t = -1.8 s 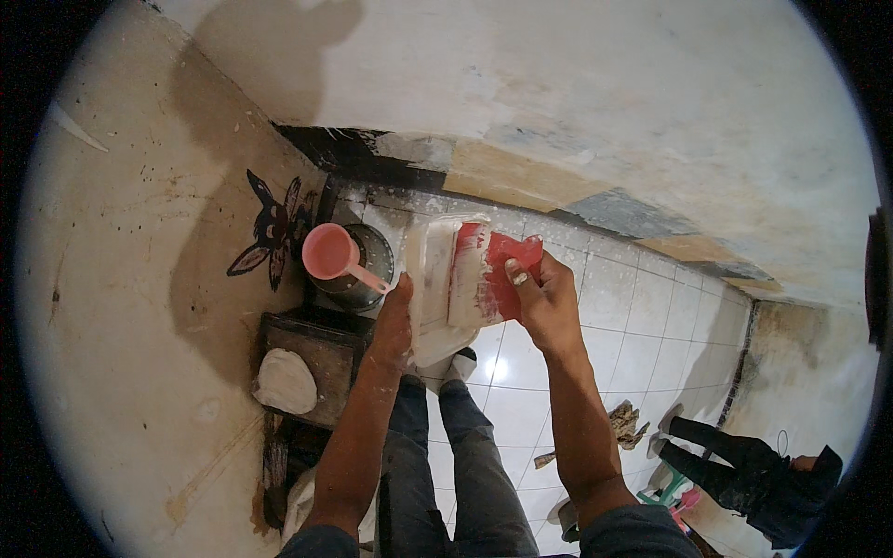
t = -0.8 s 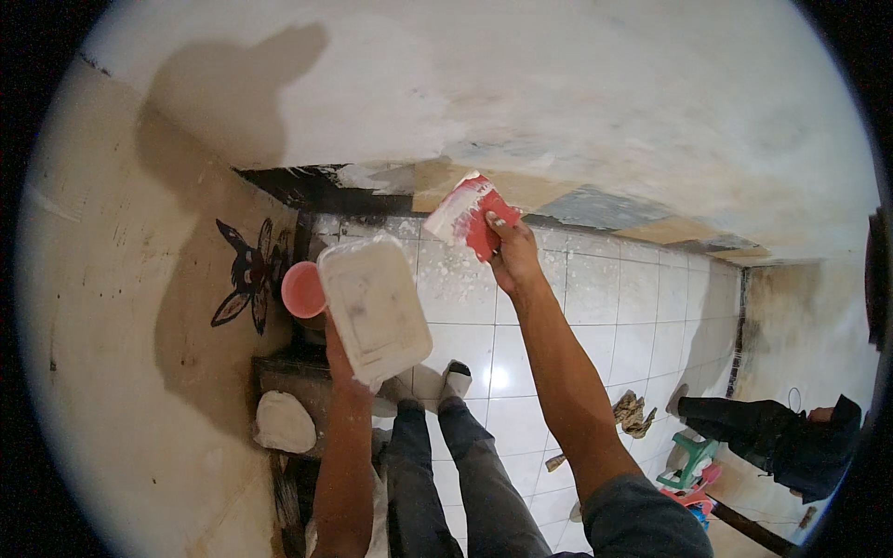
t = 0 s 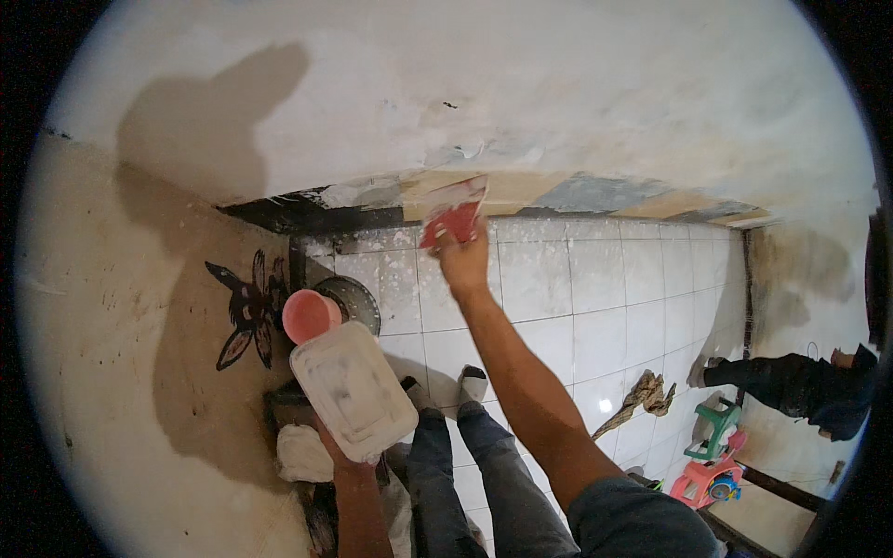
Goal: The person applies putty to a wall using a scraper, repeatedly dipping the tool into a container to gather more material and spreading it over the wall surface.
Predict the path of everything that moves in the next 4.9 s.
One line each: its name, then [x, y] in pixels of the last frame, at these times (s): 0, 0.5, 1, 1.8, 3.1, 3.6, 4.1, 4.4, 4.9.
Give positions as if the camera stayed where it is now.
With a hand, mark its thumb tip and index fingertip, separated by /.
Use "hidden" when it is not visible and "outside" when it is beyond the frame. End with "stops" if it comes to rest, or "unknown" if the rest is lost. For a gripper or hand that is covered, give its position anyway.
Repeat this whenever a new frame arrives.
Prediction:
red putty scraper: [455, 213] [392, 192] [353, 210] [391, 218] [364, 208] [476, 153] [529, 182] [350, 204] [379, 156]
rectangular plastic putty container: [353, 391] [334, 393] [337, 395] [331, 398] [323, 392] [324, 399] stops
left hand: [313, 401]/[331, 373] [298, 401]/[317, 377] [301, 407]/[320, 383] [295, 407]/[315, 385] [293, 393]/[313, 370] [295, 395]/[314, 372] [302, 396]/[320, 373] stops
right hand: [438, 233]/[449, 213] [389, 210]/[407, 191] [355, 227]/[373, 204] [375, 225]/[389, 213] [358, 232]/[368, 220] [452, 173]/[461, 171] [495, 184]/[508, 183] [345, 234]/[345, 207] [369, 176]/[370, 162]

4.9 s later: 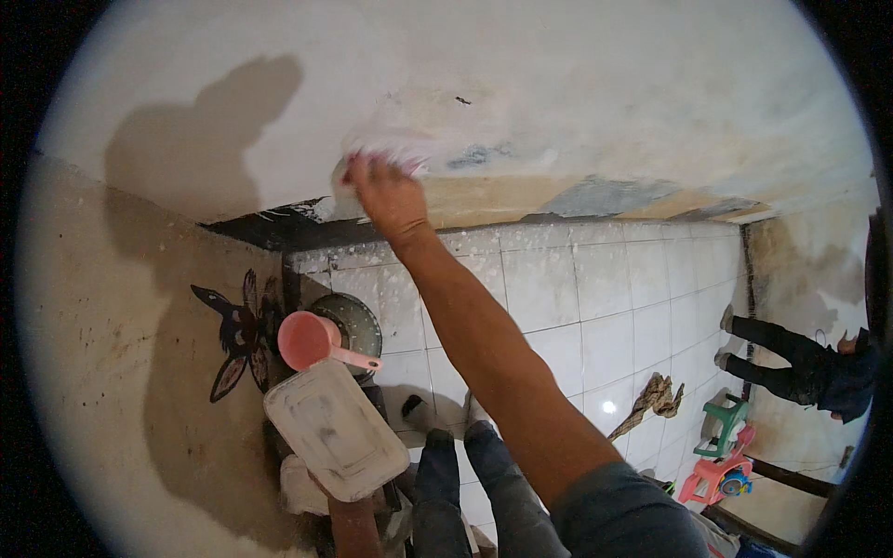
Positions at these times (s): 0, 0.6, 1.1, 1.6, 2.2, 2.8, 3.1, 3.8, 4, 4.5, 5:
red putty scraper: [380, 160] [571, 255] [538, 308] [536, 309] [522, 322] [468, 167] [425, 130] [471, 142] [406, 132] [379, 136] [470, 152]
rectangular plastic putty container: [336, 428] [414, 346] [456, 317] [476, 332] [479, 340] hidden hidden hidden hidden hidden hidden
left hand: [306, 427]/[324, 399] [358, 356]/[389, 322] [396, 322]/[444, 289] [422, 333]/[467, 303] [429, 331]/[461, 317] unknown
right hand: [370, 183]/[370, 167] [603, 272]/[590, 259] [569, 304]/[555, 286] [566, 291]/[546, 285] [548, 302]/[526, 293] [426, 185]/[451, 179] [374, 147]/[407, 139] [445, 162]/[466, 155] [370, 173]/[388, 164] [371, 162]/[375, 143] [446, 168]/[466, 159]

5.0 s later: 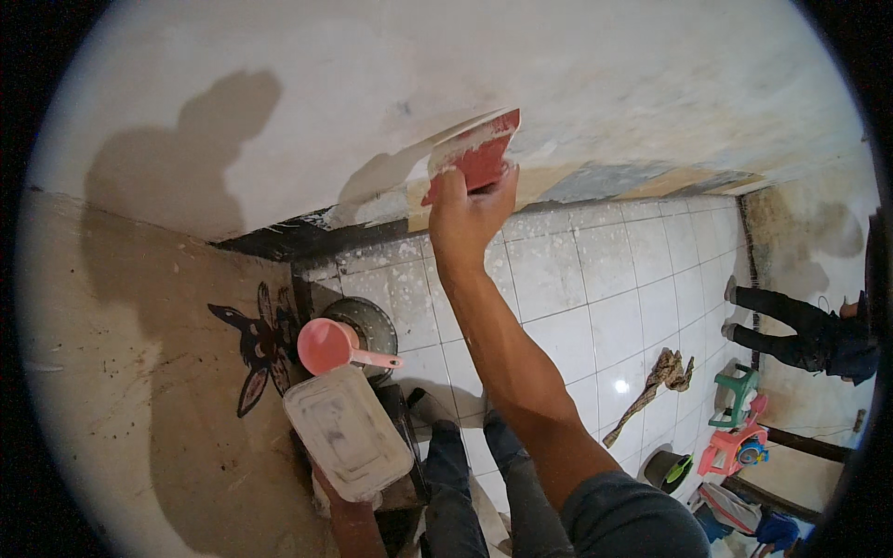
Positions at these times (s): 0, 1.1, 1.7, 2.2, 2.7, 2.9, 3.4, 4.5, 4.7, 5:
red putty scraper: [474, 153] [368, 228] [408, 208] [366, 115] [454, 165] [288, 105] [473, 157] [402, 211] [445, 266] [564, 235]
right hand: [454, 171]/[471, 161] [367, 259]/[356, 242] [409, 233]/[407, 224] [348, 150]/[362, 140] [430, 159]/[447, 154] [288, 147]/[304, 126] [439, 187]/[450, 186] [392, 240]/[375, 228] [454, 309]/[448, 292] [595, 250]/[582, 230]

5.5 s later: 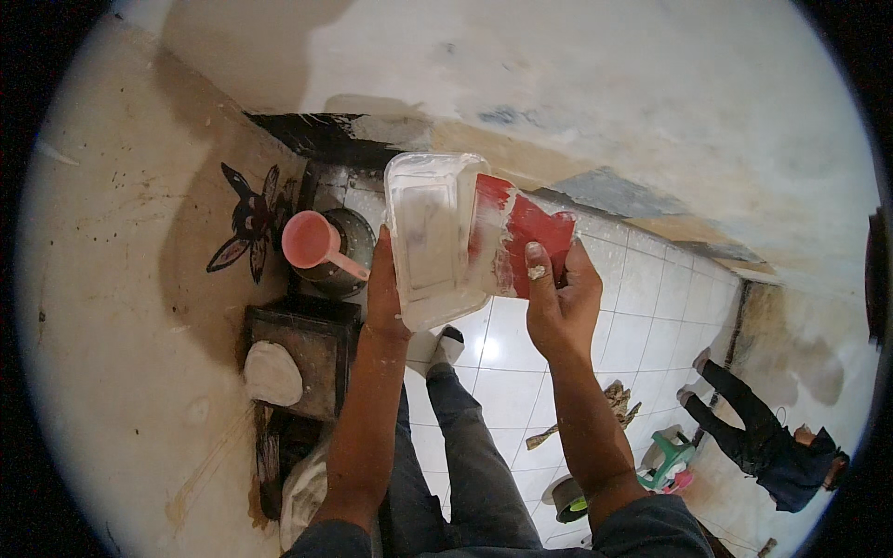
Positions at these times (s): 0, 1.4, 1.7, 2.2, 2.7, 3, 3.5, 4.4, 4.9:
red putty scraper: [513, 240] [525, 126] [524, 82] [529, 162] [510, 122] [500, 139] [626, 70] [443, 141] [405, 75]
rectangular plastic putty container: [437, 240] [363, 260] [354, 255] [354, 277] [353, 288] [350, 288] [347, 293] [337, 296] [334, 319]
left hand: [383, 231]/[425, 210] [319, 259]/[340, 233] [309, 258]/[333, 232] [312, 268]/[337, 247] [307, 285]/[334, 263] [306, 284]/[333, 260] [304, 292]/[328, 268] [293, 294]/[318, 269] [288, 328]/[309, 298]
right hand: [533, 247]/[531, 248] [552, 131]/[544, 131] [559, 81]/[553, 84] [538, 174]/[537, 164] [525, 144]/[530, 136] [513, 147]/[511, 142] [657, 106]/[639, 75] [429, 174]/[452, 167] [433, 134]/[424, 128]

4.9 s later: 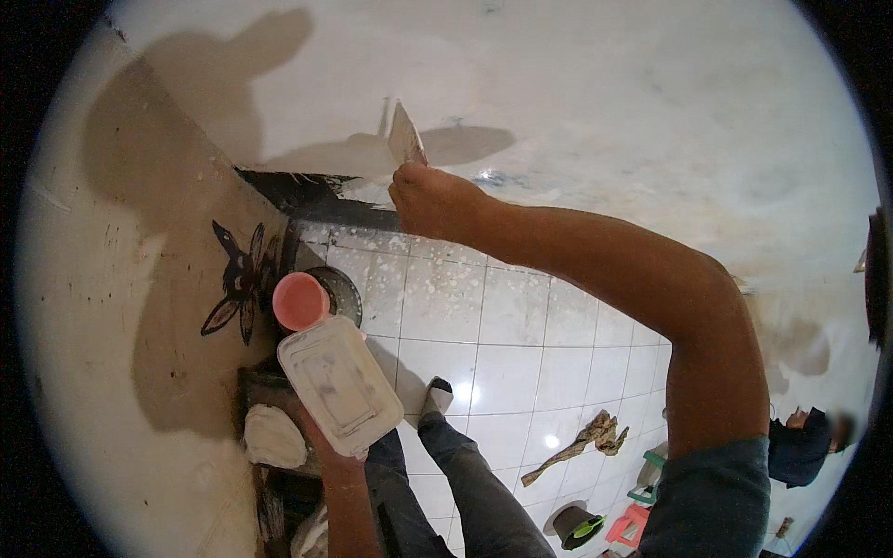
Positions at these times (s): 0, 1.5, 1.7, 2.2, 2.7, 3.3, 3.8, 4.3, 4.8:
red putty scraper: [406, 142] [441, 130] [378, 150] [367, 145] [429, 125] [452, 129] [449, 376] [752, 340] [832, 412]
rectangular plastic putty container: [340, 385] [298, 386] [288, 382] [285, 378] [284, 382] [288, 383] [331, 375] [536, 409] [711, 445]
left hand: [295, 396]/[313, 365] [261, 382]/[281, 362] [257, 376]/[278, 357] [257, 374]/[277, 356] [259, 372]/[279, 355] [261, 374]/[281, 357] [287, 375]/[313, 352] [433, 432]/[490, 360] outside/[712, 369]
right hand: [435, 203]/[425, 197] [400, 164]/[401, 170] [360, 178]/[357, 178] [341, 172]/[345, 173] [382, 144]/[385, 137] [406, 152]/[407, 157] [442, 404]/[438, 381] [766, 371]/[759, 332] [855, 385]/[843, 381]

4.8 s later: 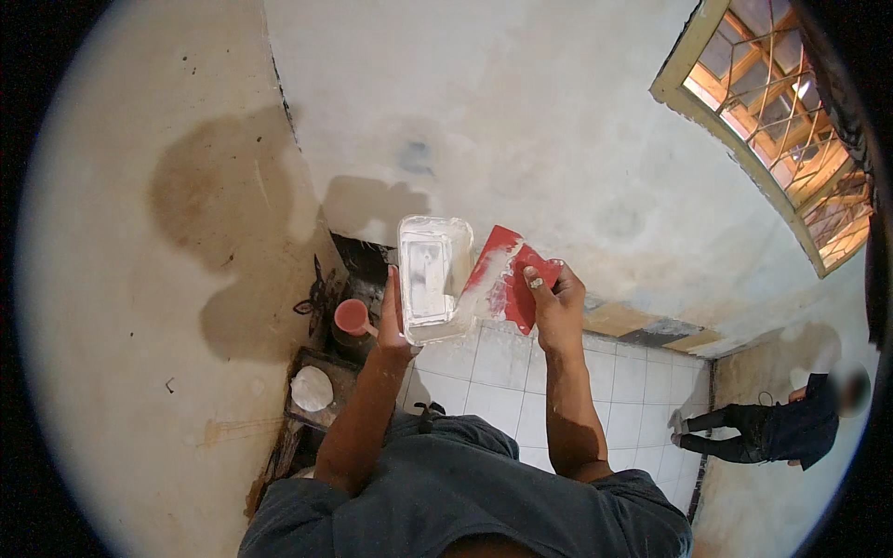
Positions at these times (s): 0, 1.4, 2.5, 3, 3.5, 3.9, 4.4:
red putty scraper: [505, 279] [340, 374] [322, 385] stops
rectangular plastic putty container: [435, 279] [359, 449] [355, 455] [348, 455] [323, 444] [305, 432] [299, 426]
left hand: [390, 271]/[426, 258] [339, 466]/[352, 448] [337, 474]/[350, 455] [329, 475]/[344, 458] [311, 468]/[318, 449] [298, 453]/[303, 437] [290, 445]/[295, 427]
right hand: [528, 270]/[528, 274] [341, 367]/[342, 364] [322, 380]/[320, 371] [321, 389]/[318, 381] [323, 384]/[318, 380] [331, 382]/[328, 377] [327, 376]/[326, 374]

